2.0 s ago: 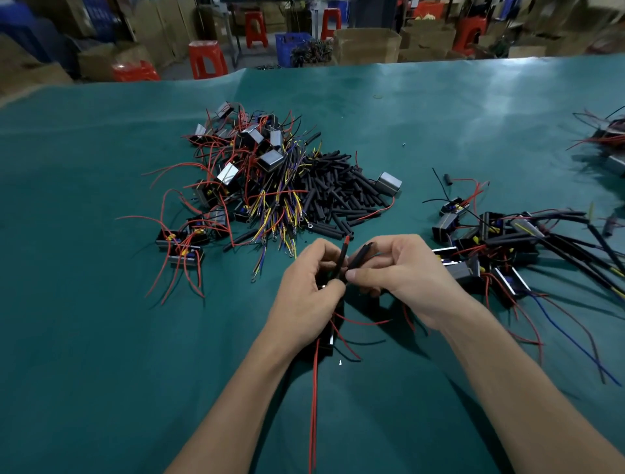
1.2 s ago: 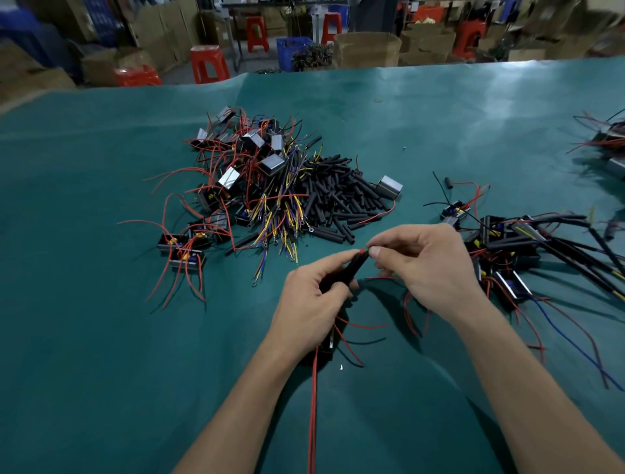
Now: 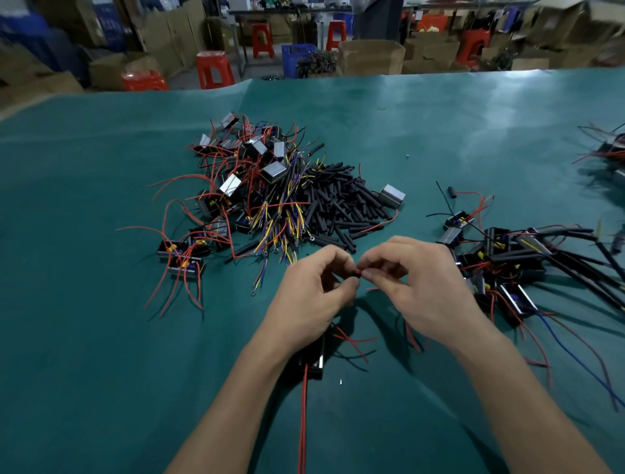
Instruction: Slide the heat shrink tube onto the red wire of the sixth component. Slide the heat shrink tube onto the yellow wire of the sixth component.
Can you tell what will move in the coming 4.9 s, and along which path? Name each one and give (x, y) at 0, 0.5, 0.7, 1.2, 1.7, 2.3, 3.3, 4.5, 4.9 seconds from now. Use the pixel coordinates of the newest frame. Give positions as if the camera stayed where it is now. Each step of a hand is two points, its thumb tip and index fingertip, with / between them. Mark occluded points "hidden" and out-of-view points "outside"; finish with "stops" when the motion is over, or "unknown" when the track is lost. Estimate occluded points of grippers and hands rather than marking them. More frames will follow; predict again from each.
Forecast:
black sleeved cable with yellow and purple wires: hidden hidden hidden hidden hidden hidden hidden (292, 165) (369, 317)
short black heat shrink tube: (344, 278) (325, 283) (322, 285) (321, 284) (326, 285) hidden hidden hidden hidden
left hand: (357, 280)/(354, 276) (344, 283)/(348, 280) (342, 284)/(346, 283) (342, 285)/(345, 282) (347, 290)/(349, 287) (327, 266)/(325, 266) (319, 262)/(315, 264) stops
right hand: (364, 275)/(359, 271) (357, 279)/(357, 281) (354, 281)/(356, 283) (359, 278)/(363, 283) (361, 279)/(363, 289) (313, 210)/(318, 216) (290, 203)/(300, 201) (300, 155)/(310, 160) (400, 356)/(415, 355)

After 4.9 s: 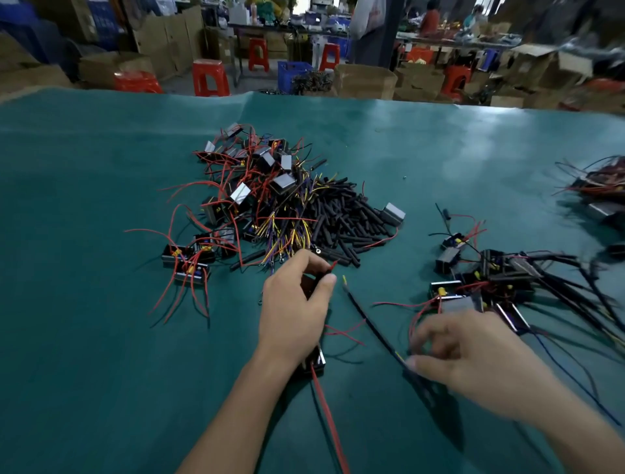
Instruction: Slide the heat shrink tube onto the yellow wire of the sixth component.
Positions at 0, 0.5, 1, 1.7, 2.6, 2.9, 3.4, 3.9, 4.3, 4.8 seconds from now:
black sleeved cable with yellow and purple wires: (376, 330) (362, 301) (387, 325) (355, 319) (329, 322) (323, 333) (323, 337) stops
left hand: (331, 275)/(330, 277) (330, 275)/(330, 276) (332, 277)/(333, 278) (336, 278)/(337, 277) (337, 281)/(334, 278) (337, 284)/(336, 280) stops
right hand: (406, 369)/(421, 369) (350, 287)/(360, 293) (365, 277)/(369, 273) (356, 270)/(361, 266) (356, 264)/(356, 268) (363, 273)/(364, 280) (368, 279)/(368, 285) (365, 271)/(360, 284) (365, 277)/(362, 286) (370, 271)/(364, 281)

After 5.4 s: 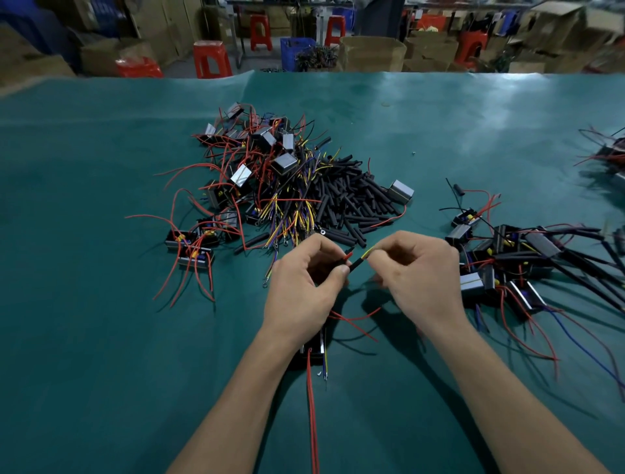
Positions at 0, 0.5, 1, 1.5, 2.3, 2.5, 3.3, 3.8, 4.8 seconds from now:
black sleeved cable with yellow and purple wires: (325, 323) (325, 326) (325, 326) (327, 330) (325, 330) (325, 329) (324, 331) (324, 333) (322, 342)
right hand: (377, 255)/(372, 261) (374, 262)/(375, 260) (369, 256)/(368, 259) (358, 260)/(355, 261) (362, 258)/(360, 248) (358, 260)/(357, 248) (365, 256)/(360, 266) (356, 262)/(351, 263) (358, 272)/(361, 265)

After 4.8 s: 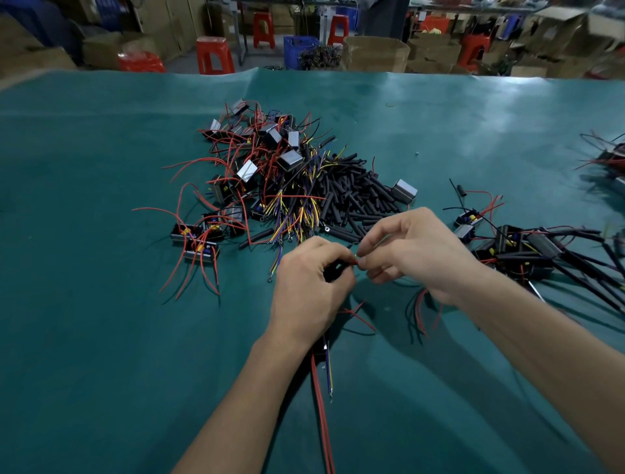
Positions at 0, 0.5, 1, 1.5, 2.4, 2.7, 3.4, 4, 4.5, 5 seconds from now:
right hand: (363, 269)/(366, 262) (366, 271)/(367, 261) (361, 265)/(360, 257) (359, 260)/(371, 269) (375, 255)/(375, 262) (363, 259)/(368, 267) (366, 265)/(375, 271) (364, 264)/(374, 278) (366, 270)/(370, 260) (363, 263)/(367, 259)

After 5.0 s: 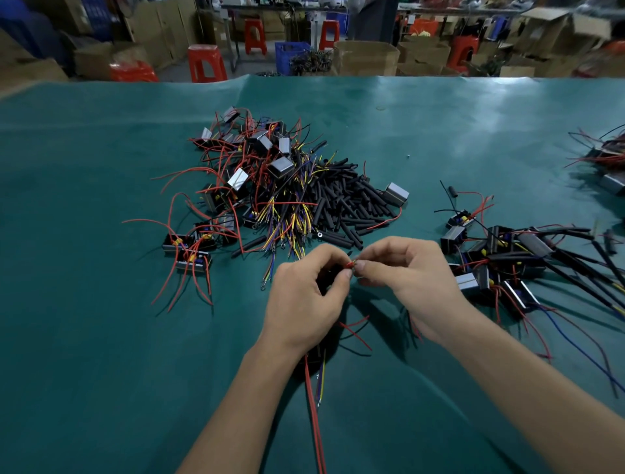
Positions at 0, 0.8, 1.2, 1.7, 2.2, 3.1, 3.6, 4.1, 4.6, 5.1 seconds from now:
black sleeved cable with yellow and purple wires: (328, 340) (343, 325) (342, 328) (332, 337) stops
left hand: (347, 270)/(350, 269) (338, 271)/(353, 263) (346, 269)/(359, 262) (350, 266)/(348, 271) (346, 261)/(347, 271) (342, 263)/(341, 274) (339, 259)/(341, 271) (338, 258)/(341, 273) (342, 258)/(338, 273) (345, 264)/(340, 277)
right hand: (355, 269)/(359, 265) (364, 262)/(356, 254) (365, 259)/(360, 250) (364, 267)/(362, 254) (357, 266)/(360, 252) (358, 266)/(359, 255) (360, 256)/(360, 264) (359, 247)/(355, 257) (360, 259)/(359, 262) (363, 252)/(361, 260)

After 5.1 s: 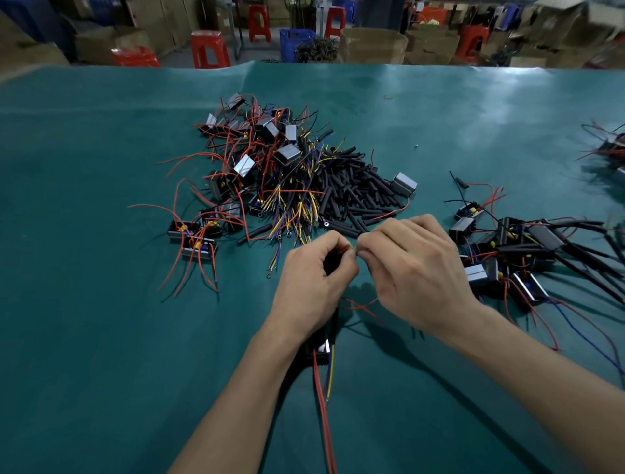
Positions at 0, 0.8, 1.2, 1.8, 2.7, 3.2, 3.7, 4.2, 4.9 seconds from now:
black sleeved cable with yellow and purple wires: (334, 324) (332, 330) (332, 330) (333, 330) (334, 324) (335, 324) (349, 315) (351, 312) (403, 315)
left hand: (353, 252)/(347, 265) (356, 257)/(350, 264) (353, 254)/(349, 265) (355, 254)/(352, 265) (351, 250)/(351, 260) (352, 254)/(355, 261) (346, 258)/(358, 257) stops
right hand: (371, 240)/(370, 248) (362, 258)/(373, 268) (364, 257)/(366, 260) (366, 257)/(365, 258) (362, 254)/(365, 251) (363, 255)/(363, 259) (367, 260)/(367, 264) (361, 250)/(360, 242) (368, 258)/(373, 246)

